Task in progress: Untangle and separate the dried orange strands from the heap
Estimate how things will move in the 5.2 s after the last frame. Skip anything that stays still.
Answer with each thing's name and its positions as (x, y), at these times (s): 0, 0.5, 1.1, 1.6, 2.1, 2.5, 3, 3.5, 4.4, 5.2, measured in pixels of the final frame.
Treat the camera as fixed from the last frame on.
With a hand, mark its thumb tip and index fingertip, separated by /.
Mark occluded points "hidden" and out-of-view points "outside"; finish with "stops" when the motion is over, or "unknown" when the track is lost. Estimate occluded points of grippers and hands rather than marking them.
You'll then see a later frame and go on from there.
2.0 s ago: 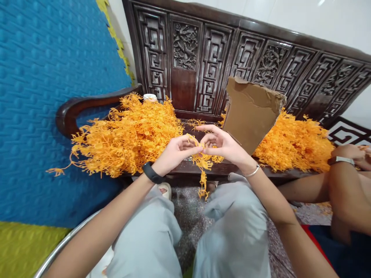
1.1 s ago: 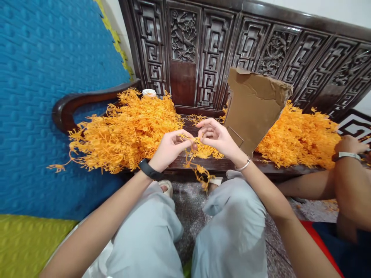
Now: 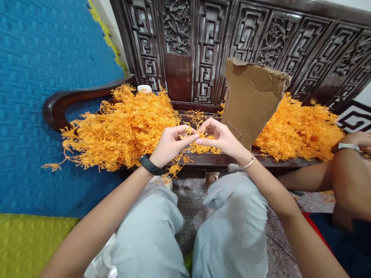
orange branching strand: (182, 153) (179, 153) (179, 157) (187, 162) (186, 163) (187, 165) (184, 165) (185, 163) (178, 157) (187, 150)
left hand: (201, 137)/(197, 138) (196, 135)/(193, 137) (200, 144)/(194, 151) (201, 145)/(184, 151) (198, 146)/(183, 149) (199, 150)/(181, 155) (195, 144)/(177, 151) (185, 120)/(170, 141) (189, 123)/(188, 133) (193, 133)/(185, 124)
right hand: (197, 142)/(202, 134) (194, 139)/(198, 136) (201, 140)/(205, 144) (206, 142)/(208, 144) (206, 139)/(206, 141) (210, 144)/(209, 146) (208, 139)/(205, 141) (209, 129)/(213, 132) (207, 140)/(207, 138) (208, 127)/(206, 128)

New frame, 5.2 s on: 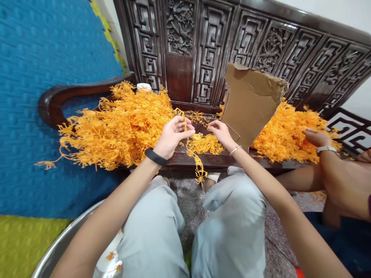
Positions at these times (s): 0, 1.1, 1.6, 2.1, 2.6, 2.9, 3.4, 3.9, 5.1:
orange branching strand: (191, 150) (188, 149) (188, 144) (187, 151) (192, 153) (190, 156) (185, 160) (183, 160) (174, 170)
left hand: (198, 134)/(190, 124) (199, 134)/(193, 124) (199, 134)/(191, 124) (204, 139)/(195, 130) (203, 126)/(199, 136) (202, 124)/(195, 137) (200, 123)/(189, 139) (199, 127)/(184, 138) (189, 125)/(172, 141)
right hand: (209, 128)/(207, 129) (200, 132)/(204, 130) (197, 135)/(202, 132) (200, 134)/(203, 133) (205, 129)/(205, 131) (204, 130)/(203, 133) (204, 132)/(203, 135) (201, 130)/(201, 135) (202, 116)/(205, 123)

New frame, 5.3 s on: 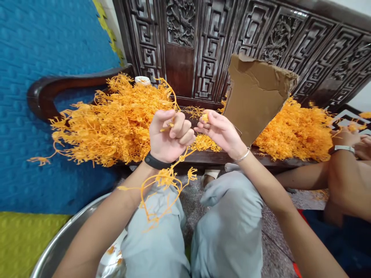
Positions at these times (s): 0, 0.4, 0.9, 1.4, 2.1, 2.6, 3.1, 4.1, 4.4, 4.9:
orange branching strand: (171, 165) (177, 162) (179, 157) (194, 140) (192, 148) (198, 127) (205, 113) (210, 111) (198, 114) (204, 148)
left hand: (172, 98)/(169, 133) (183, 117)/(172, 134) (181, 112)/(181, 127) (200, 124)/(206, 127) (196, 120)/(200, 121) (203, 134)/(201, 113) (201, 130)/(195, 137) (196, 117)/(195, 118) (164, 98)/(172, 109) (202, 141)/(196, 155)
right hand: (207, 114)/(207, 115) (205, 125)/(207, 125) (211, 141)/(211, 140) (214, 138)/(214, 134) (199, 160)/(193, 157) (197, 131)/(197, 132) (203, 123)/(201, 122) (208, 119)/(204, 119) (208, 126)/(203, 122) (220, 115)/(217, 114)

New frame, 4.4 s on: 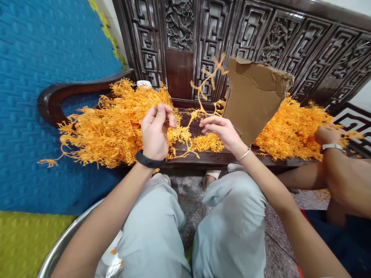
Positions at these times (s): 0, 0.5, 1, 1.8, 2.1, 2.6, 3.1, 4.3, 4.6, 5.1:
orange branching strand: (196, 116) (203, 148) (186, 159) (184, 164) (189, 166) (189, 163) (188, 163) (167, 171) (167, 170) (163, 173)
left hand: (163, 102)/(171, 112) (201, 141)/(195, 155) (197, 151)/(189, 160) (197, 154)/(188, 160) (201, 148)/(192, 152) (199, 142)/(194, 149) (199, 143)/(195, 149) (198, 132)/(188, 140) (198, 129)/(186, 139) (194, 132)/(176, 143)
right hand: (206, 127)/(202, 123) (218, 116)/(215, 115) (224, 112)/(209, 127) (196, 151)/(198, 149) (197, 140)/(198, 139) (196, 147)/(199, 138) (196, 148)/(201, 145) (202, 129)/(208, 134) (201, 124)/(210, 133) (200, 120)/(211, 136)

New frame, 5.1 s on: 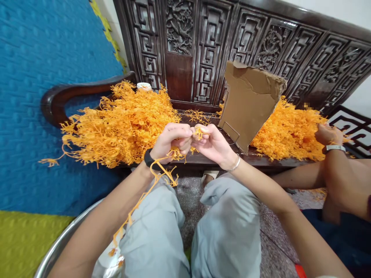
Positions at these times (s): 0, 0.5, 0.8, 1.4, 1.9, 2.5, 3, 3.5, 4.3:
orange branching strand: (163, 170) (176, 169) (196, 159) (193, 158) (194, 156) (190, 154) (188, 154) (186, 154) (182, 176)
left hand: (193, 131)/(175, 142) (194, 121)/(190, 137) (206, 140)/(200, 146) (201, 137)/(196, 141) (196, 130)/(193, 136) (196, 138)/(193, 135) (195, 133)/(191, 137) (196, 135)/(192, 141) (196, 144)/(193, 144)
right hand: (198, 121)/(209, 135) (199, 121)/(201, 124) (210, 138)/(210, 135) (209, 141)/(213, 136) (193, 133)/(193, 145) (194, 136)/(196, 134) (196, 133)/(195, 125) (194, 137)/(200, 138) (200, 141)/(202, 147)

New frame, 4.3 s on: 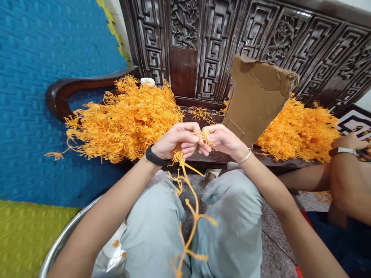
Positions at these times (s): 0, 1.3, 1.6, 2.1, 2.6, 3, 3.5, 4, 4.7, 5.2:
orange branching strand: (185, 175) (192, 153) (192, 150) (189, 144) (190, 132) (201, 123) (202, 112) (200, 125) (193, 132) (187, 114)
left hand: (201, 141)/(198, 142) (191, 126)/(194, 127) (188, 125)/(190, 125) (182, 121)/(186, 121) (175, 113)/(179, 112) (194, 120)/(193, 116) (203, 132)/(205, 126) (198, 119)/(193, 125) (203, 140)/(201, 136) (202, 134)/(200, 132)
right hand: (205, 139)/(207, 145) (207, 139)/(208, 136) (215, 142)/(213, 141) (210, 124)/(210, 122) (188, 148)/(189, 149) (193, 135)/(197, 139) (202, 133)/(208, 131) (214, 118)/(220, 119) (204, 129)/(210, 129) (203, 132)/(208, 125)

